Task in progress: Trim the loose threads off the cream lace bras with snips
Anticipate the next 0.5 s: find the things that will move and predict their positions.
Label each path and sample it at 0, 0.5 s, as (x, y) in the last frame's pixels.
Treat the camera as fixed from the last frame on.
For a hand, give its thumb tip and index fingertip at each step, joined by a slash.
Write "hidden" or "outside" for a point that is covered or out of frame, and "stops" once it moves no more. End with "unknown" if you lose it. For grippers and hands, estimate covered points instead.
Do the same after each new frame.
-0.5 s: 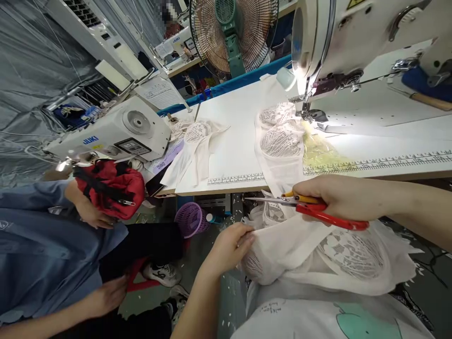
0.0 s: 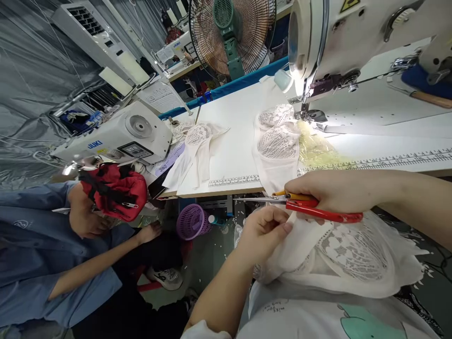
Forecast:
red and yellow handled scissors: (300, 204) (291, 205)
right hand: (314, 217)/(310, 212) (308, 210)/(308, 208)

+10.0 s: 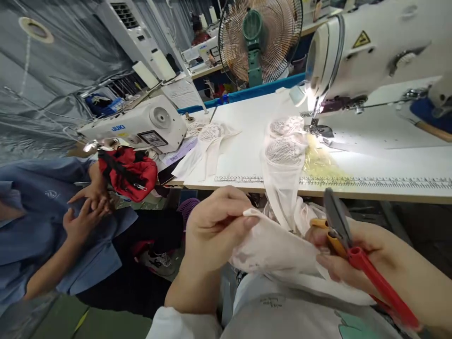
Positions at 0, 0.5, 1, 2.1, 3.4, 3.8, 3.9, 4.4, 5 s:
cream lace bra: (286, 254) (284, 249) (299, 250) (280, 267) (307, 248) (307, 259) (308, 258) (304, 253) (304, 254)
red and yellow handled scissors: (353, 254) (350, 220) (347, 191) hidden hidden hidden hidden hidden (345, 231)
left hand: (256, 215)/(259, 212) (272, 203)/(268, 209) (293, 206)/(286, 213) (255, 213)/(248, 216) (258, 201)/(247, 204) (306, 215)/(297, 217) (309, 215)/(301, 218) (303, 207)/(295, 212) (303, 211)/(295, 216)

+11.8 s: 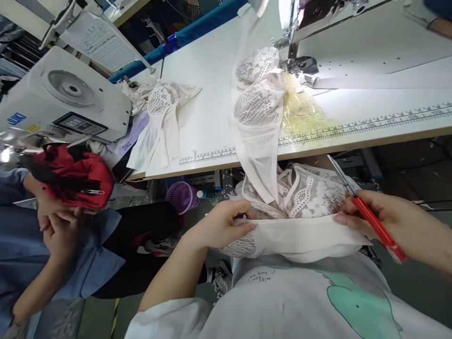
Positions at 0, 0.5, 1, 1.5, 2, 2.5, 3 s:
cream lace bra: (290, 237) (288, 223) (292, 226) (303, 235) (315, 225) (322, 213) (318, 206)
red and yellow handled scissors: (362, 207) (384, 195) (395, 203) (408, 213) (388, 187) (383, 186) (360, 200)
left hand: (253, 224)/(252, 225) (259, 207)/(251, 209) (262, 212)/(253, 211) (285, 211)/(281, 213) (325, 196)/(315, 210) (335, 180)/(320, 189) (314, 176)/(301, 186)
right hand: (334, 218)/(351, 220) (344, 195)/(357, 197) unknown

